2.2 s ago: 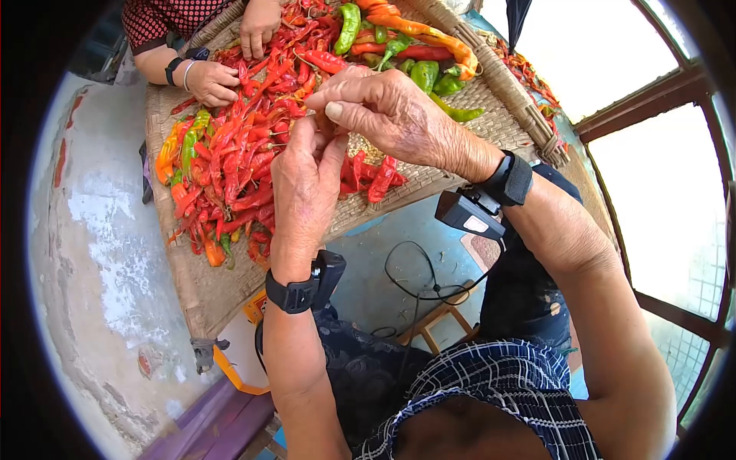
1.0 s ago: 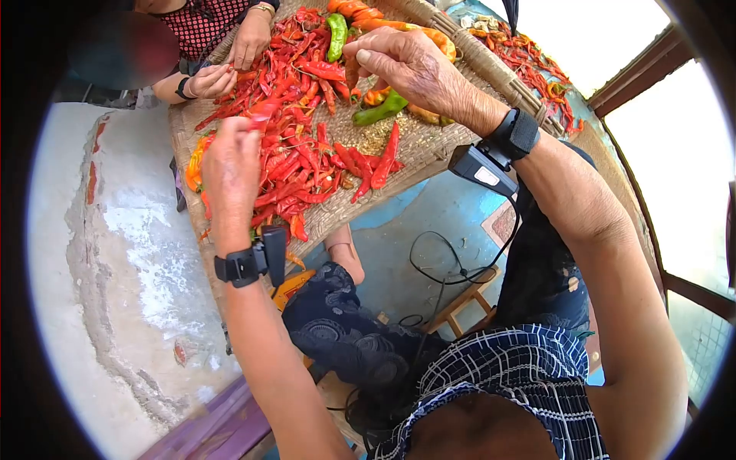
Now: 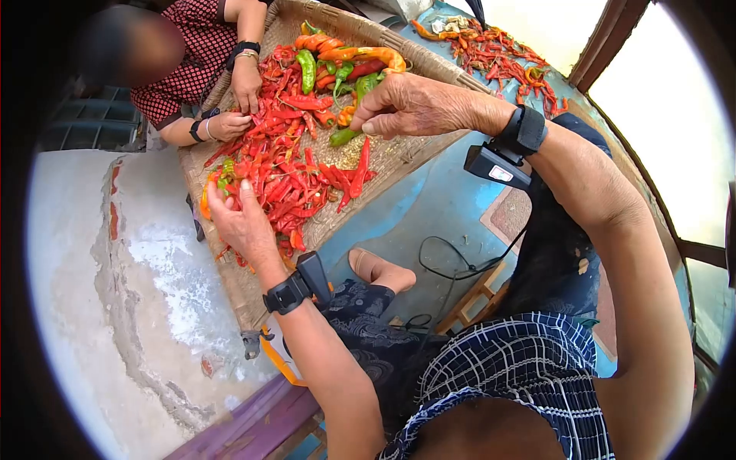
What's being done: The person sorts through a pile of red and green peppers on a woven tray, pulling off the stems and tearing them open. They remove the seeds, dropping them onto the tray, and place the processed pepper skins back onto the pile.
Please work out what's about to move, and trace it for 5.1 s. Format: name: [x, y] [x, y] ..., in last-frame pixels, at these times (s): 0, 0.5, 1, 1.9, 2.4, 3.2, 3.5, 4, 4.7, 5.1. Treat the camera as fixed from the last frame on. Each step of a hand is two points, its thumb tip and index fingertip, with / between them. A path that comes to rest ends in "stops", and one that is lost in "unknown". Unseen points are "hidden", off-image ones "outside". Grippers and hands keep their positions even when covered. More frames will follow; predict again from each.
small curved red pepper: hidden hidden hidden hidden hidden [353, 167] [353, 167] [353, 167] [324, 192] hidden
left hand: [239, 181]/[210, 183] [345, 202]/[338, 203] [302, 179]/[295, 164] [250, 149]/[249, 138] [348, 177]/[354, 166] [336, 169]/[337, 156] [332, 162]/[329, 156] [335, 184]/[335, 171] [318, 190]/[316, 177] [331, 190]/[328, 181]
right hand: [361, 132]/[359, 131] [389, 124]/[386, 123] [398, 138]/[390, 133] [402, 152]/[396, 148] [404, 152]/[399, 148] stops

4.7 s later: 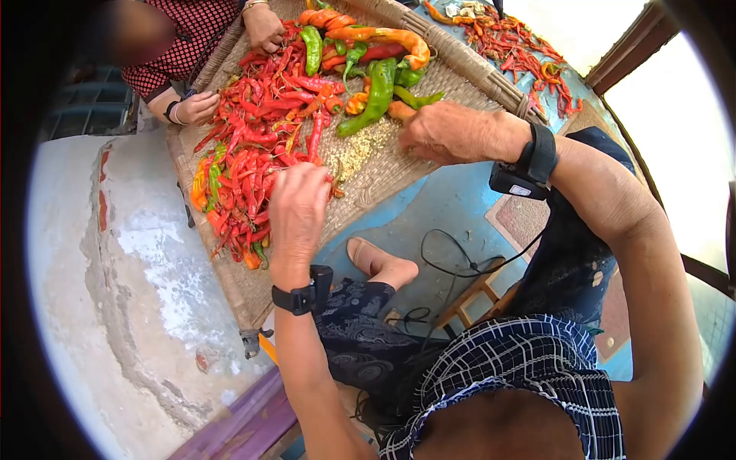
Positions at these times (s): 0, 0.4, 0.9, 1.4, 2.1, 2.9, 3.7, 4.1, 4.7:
handful of red and orange peppers: hidden hidden [322, 98] [330, 99] [348, 152] [342, 142] hidden hidden hidden
small orange pepper: hidden hidden hidden hidden hidden [352, 154] [329, 117] [243, 123] [267, 114]
left hand: [324, 186]/[323, 171] [339, 187]/[336, 176] [322, 133]/[305, 84] [324, 118]/[317, 87] [340, 181]/[347, 148] [346, 172]/[335, 144] [329, 130]/[323, 117] [242, 132]/[257, 128] [267, 127]/[271, 116]
right hand: [418, 153]/[422, 145] [420, 154]/[423, 146] [419, 153]/[422, 147] [422, 154]/[419, 148] [427, 154]/[423, 147] [386, 163]/[393, 148] [388, 162]/[390, 150] [388, 153]/[389, 144] [351, 123]/[366, 116]

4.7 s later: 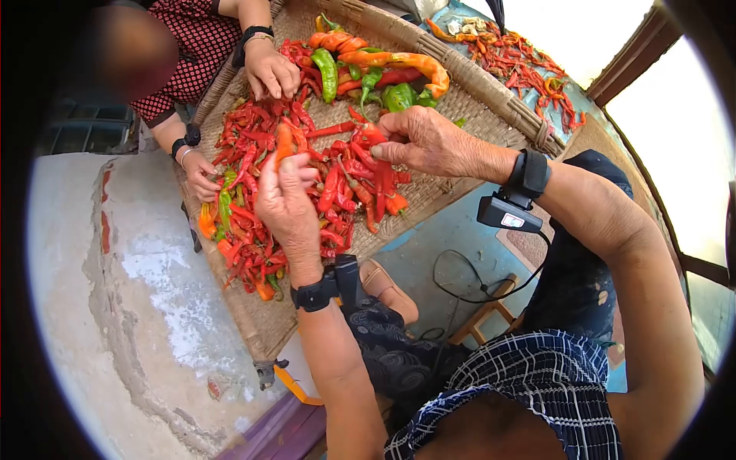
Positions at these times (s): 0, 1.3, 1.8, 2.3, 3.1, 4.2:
slim red pepper: [373, 135] [317, 136] hidden hidden hidden hidden
long red pepper with stem: hidden hidden hidden [361, 136] [380, 166] [357, 148]
left hand: [285, 158]/[288, 146] [322, 174]/[316, 164] [345, 194]/[349, 173] [254, 180]/[239, 179] [282, 179]/[265, 160] [376, 186]/[362, 180]
right hand: [375, 155]/[389, 148] [366, 158]/[367, 148] [397, 175]/[383, 163] [392, 134]/[393, 128] [384, 164]/[379, 150] [368, 165]/[376, 166]

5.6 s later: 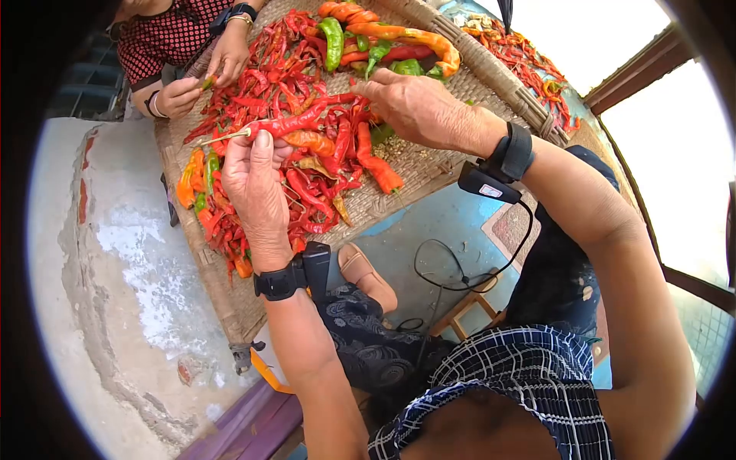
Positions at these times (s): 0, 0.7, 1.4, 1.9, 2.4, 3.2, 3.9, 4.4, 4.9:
wrinkled orange pepper: [311, 141] [351, 87] [197, 166] hidden hidden hidden hidden hidden hidden
narrow red pepper: hidden hidden [350, 98] [330, 118] hidden hidden hidden hidden hidden
plump red pepper: [342, 140] [342, 140] [342, 140] [339, 146] [337, 151] [329, 120] hidden hidden hidden
left hand: [262, 133]/[264, 127] [225, 147]/[186, 146] [210, 158]/[180, 156] [332, 138]/[316, 120] [237, 151]/[202, 138] [335, 141]/[318, 123] [284, 148]/[278, 121] [285, 137]/[280, 130] [266, 145]/[258, 131]
right hand: [377, 111]/[362, 93] [344, 114]/[364, 113] [373, 115]/[376, 108] [347, 113]/[347, 98] [342, 160]/[330, 142] [312, 119]/[309, 114] [340, 154]/[331, 150] [331, 110]/[320, 86] [345, 168]/[337, 166]

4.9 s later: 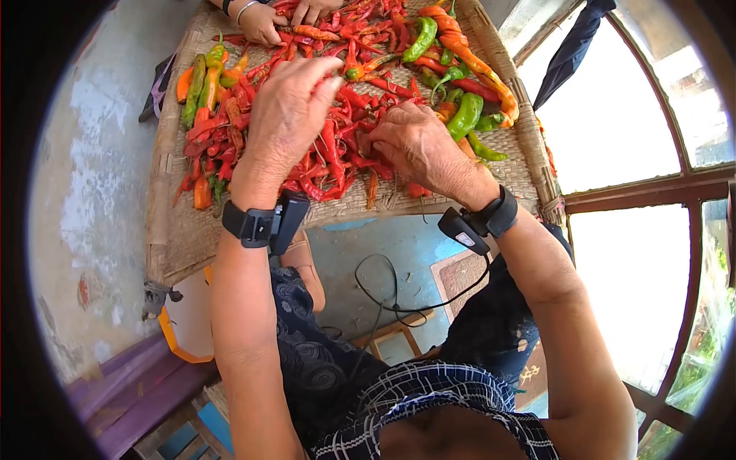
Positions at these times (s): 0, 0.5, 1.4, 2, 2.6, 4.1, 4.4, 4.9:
shriveled yellow-brown pepper: hidden [366, 136] [395, 134] [404, 86] hidden hidden hidden hidden
tapered red pepper: hidden [389, 137] [389, 137] [389, 137] [389, 137] [391, 71] [243, 70] hidden
large orange-red pepper: [416, 187] [416, 187] [416, 187] [416, 187] [416, 187] [416, 187] [416, 187] [410, 163]
left hand: [337, 80]/[336, 63] [281, 52]/[259, 26] [386, 118]/[385, 108] [403, 105]/[376, 80] [319, 58]/[303, 32] [387, 105]/[377, 99] [262, 63]/[239, 44] [417, 150]/[406, 122]
right hand: [382, 151]/[375, 144] [404, 94]/[410, 53] [411, 127]/[405, 104] [420, 93]/[420, 72] [400, 129]/[397, 116] [408, 89]/[406, 70] [423, 142]/[404, 134] [423, 138]/[418, 127]

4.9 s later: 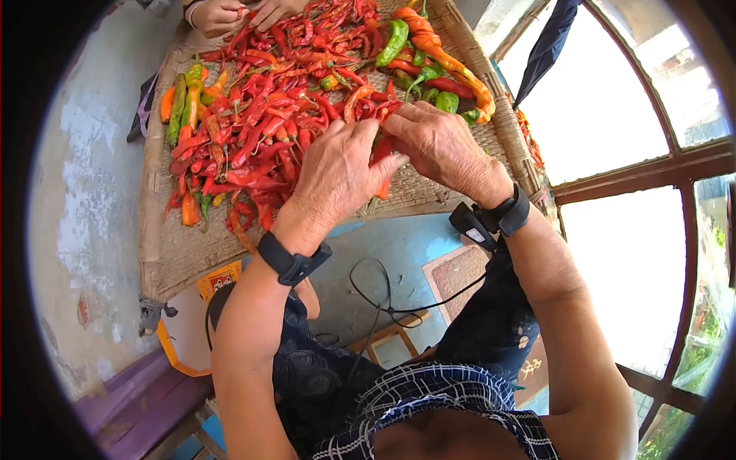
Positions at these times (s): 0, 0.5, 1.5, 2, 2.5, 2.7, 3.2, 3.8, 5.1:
large orange-red pepper: [383, 167] [419, 61] [448, 41] stops
small slender red pepper: hidden hidden hidden hidden [378, 149] [383, 116] hidden hidden hidden
soft orange-brown pepper: hidden hidden hidden hidden hidden [423, 143] [395, 134] [284, 70] hidden
left hand: [392, 153]/[379, 126] [346, 110]/[331, 79] [341, 129]/[338, 112] [363, 170]/[362, 154] [373, 169]/[370, 162] [369, 133]/[363, 129] [391, 150]/[387, 114] [292, 104]/[285, 64] [372, 141]/[372, 130]
right hand: [398, 141]/[392, 130] [449, 75]/[455, 70] [365, 120]/[353, 113] [395, 152]/[386, 140] [429, 168]/[428, 160] [436, 151]/[441, 146] [412, 133]/[417, 134] [413, 146]/[416, 140] [398, 144]/[404, 130]

